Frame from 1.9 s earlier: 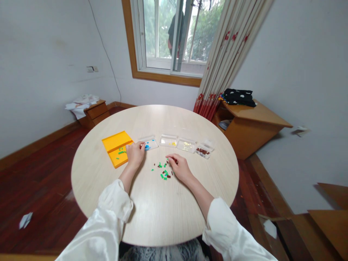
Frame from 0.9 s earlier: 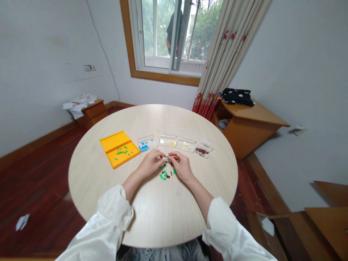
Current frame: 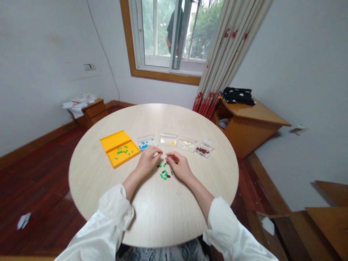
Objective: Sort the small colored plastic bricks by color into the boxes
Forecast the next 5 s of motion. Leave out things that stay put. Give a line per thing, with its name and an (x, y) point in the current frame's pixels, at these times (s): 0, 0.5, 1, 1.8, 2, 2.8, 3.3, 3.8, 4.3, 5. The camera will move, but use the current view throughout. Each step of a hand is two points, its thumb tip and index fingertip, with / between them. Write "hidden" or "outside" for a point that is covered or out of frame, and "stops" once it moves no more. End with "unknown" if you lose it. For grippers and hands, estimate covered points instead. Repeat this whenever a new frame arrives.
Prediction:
left hand: (161, 154)/(162, 155) (144, 146)/(146, 146) (144, 145)/(146, 144) (145, 145)/(147, 144) (147, 144)/(148, 145) (167, 162)/(168, 162) (166, 160)/(166, 161) (147, 146)/(148, 147) (143, 145)/(144, 143) (148, 147)/(151, 146)
right hand: (168, 158)/(165, 156) (168, 174)/(165, 176) (168, 175)/(164, 177) (163, 175)/(163, 177) (163, 172)/(163, 175) (167, 159)/(168, 158) (166, 159)/(168, 159) (166, 162)/(165, 161) (167, 161)/(164, 162) (165, 167)/(162, 166)

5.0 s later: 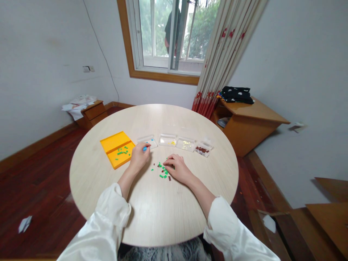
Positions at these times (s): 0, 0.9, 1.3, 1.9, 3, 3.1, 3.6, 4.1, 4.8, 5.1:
small green brick: (164, 165) (166, 160) (166, 160) (128, 145) hidden hidden hidden hidden hidden hidden
left hand: (148, 147)/(151, 147) (166, 163)/(167, 161) (165, 161)/(166, 161) (129, 145)/(130, 143) (133, 145)/(136, 144) (134, 146)/(136, 144) (143, 147)/(146, 147) (145, 149)/(148, 148) stops
right hand: (165, 167)/(163, 166) (167, 160)/(166, 163) (167, 158)/(165, 163) (161, 168)/(158, 168) (154, 173)/(155, 172) (154, 174)/(155, 173) (158, 167)/(156, 168) (162, 195)/(160, 186) (158, 179)/(159, 181) (158, 181)/(159, 181)

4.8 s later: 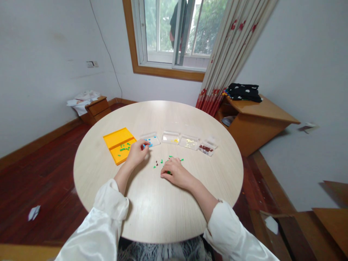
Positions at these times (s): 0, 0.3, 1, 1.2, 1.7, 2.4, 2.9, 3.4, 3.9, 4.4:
small green brick: hidden hidden hidden hidden (162, 161) (162, 162) (164, 157) (165, 156) (163, 154) (125, 139)
left hand: (148, 146)/(150, 146) (148, 146)/(151, 146) (169, 161)/(169, 160) (168, 160)/(168, 158) (149, 144)/(149, 144) (134, 142)/(133, 136) (160, 155)/(162, 153) (163, 157)/(165, 157) (161, 154)/(162, 155) (128, 139)/(128, 139)
right hand: (160, 176)/(161, 178) (160, 179)/(161, 179) (170, 155)/(169, 153) (169, 156)/(168, 153) (169, 159)/(165, 160) (163, 163)/(161, 163) (166, 157)/(165, 158) (166, 155)/(165, 157) (167, 155)/(163, 156) (163, 163)/(160, 161)

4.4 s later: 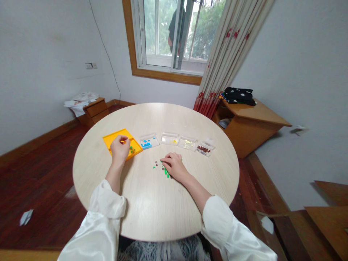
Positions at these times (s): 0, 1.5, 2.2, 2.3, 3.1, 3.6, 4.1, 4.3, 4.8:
tiny green brick: (154, 167) (154, 167) (154, 167) (154, 167) (159, 162) (162, 159) stops
left hand: (129, 140)/(129, 139) (161, 157)/(160, 162) (163, 160)/(160, 163) (158, 154)/(156, 157) (132, 140)/(128, 147) (157, 152)/(154, 157) (163, 159)/(162, 159) (163, 159)/(164, 158) (162, 157)/(165, 157)
right hand: (163, 163)/(160, 162) (165, 159)/(163, 160) (163, 159)/(162, 159) (162, 160)/(160, 160) (157, 171)/(156, 172) (163, 160)/(161, 160) (164, 158)/(163, 157) (164, 158)/(164, 156) (165, 158)/(164, 152)

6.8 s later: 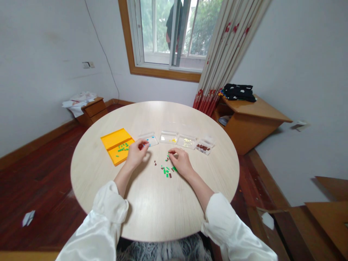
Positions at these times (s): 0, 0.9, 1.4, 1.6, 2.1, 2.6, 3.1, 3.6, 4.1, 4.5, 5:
small green brick: (169, 154) (164, 155) (141, 142) (132, 140) hidden hidden hidden hidden hidden hidden hidden
small green brick: hidden hidden hidden hidden (166, 161) (168, 153) (165, 153) (164, 154) (125, 138) hidden hidden
left hand: (149, 145)/(149, 145) (164, 154)/(159, 161) (144, 142)/(144, 143) (134, 140)/(133, 142) (124, 141)/(124, 146) (133, 140)/(131, 146) (164, 156)/(165, 154) (162, 155)/(164, 157) (127, 137)/(127, 138) (116, 139)/(115, 139) (116, 140)/(115, 138)
right hand: (170, 155)/(167, 154) (166, 155)/(165, 154) (165, 161)/(164, 160) (165, 162)/(166, 161) (166, 160)/(166, 162) (170, 153)/(167, 154) (167, 155)/(165, 151) (165, 156)/(163, 153) (175, 167)/(173, 166) (169, 172)/(166, 172) (169, 174)/(168, 174)

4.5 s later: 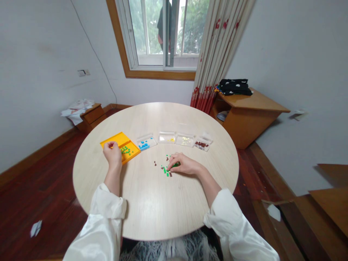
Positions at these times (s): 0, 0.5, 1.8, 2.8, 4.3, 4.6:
small dark brown brick: (169, 170) (169, 172) (183, 141) (187, 139) hidden hidden
left hand: (115, 143)/(114, 143) (115, 144)/(114, 142) (118, 143)/(118, 142) (120, 144)/(119, 142) (165, 159)/(165, 154) (166, 159)/(167, 157)
right hand: (169, 171)/(166, 172) (169, 173)/(168, 173) (181, 143)/(182, 142) (187, 140)/(185, 138) (168, 154)/(169, 157) (166, 156)/(166, 159)

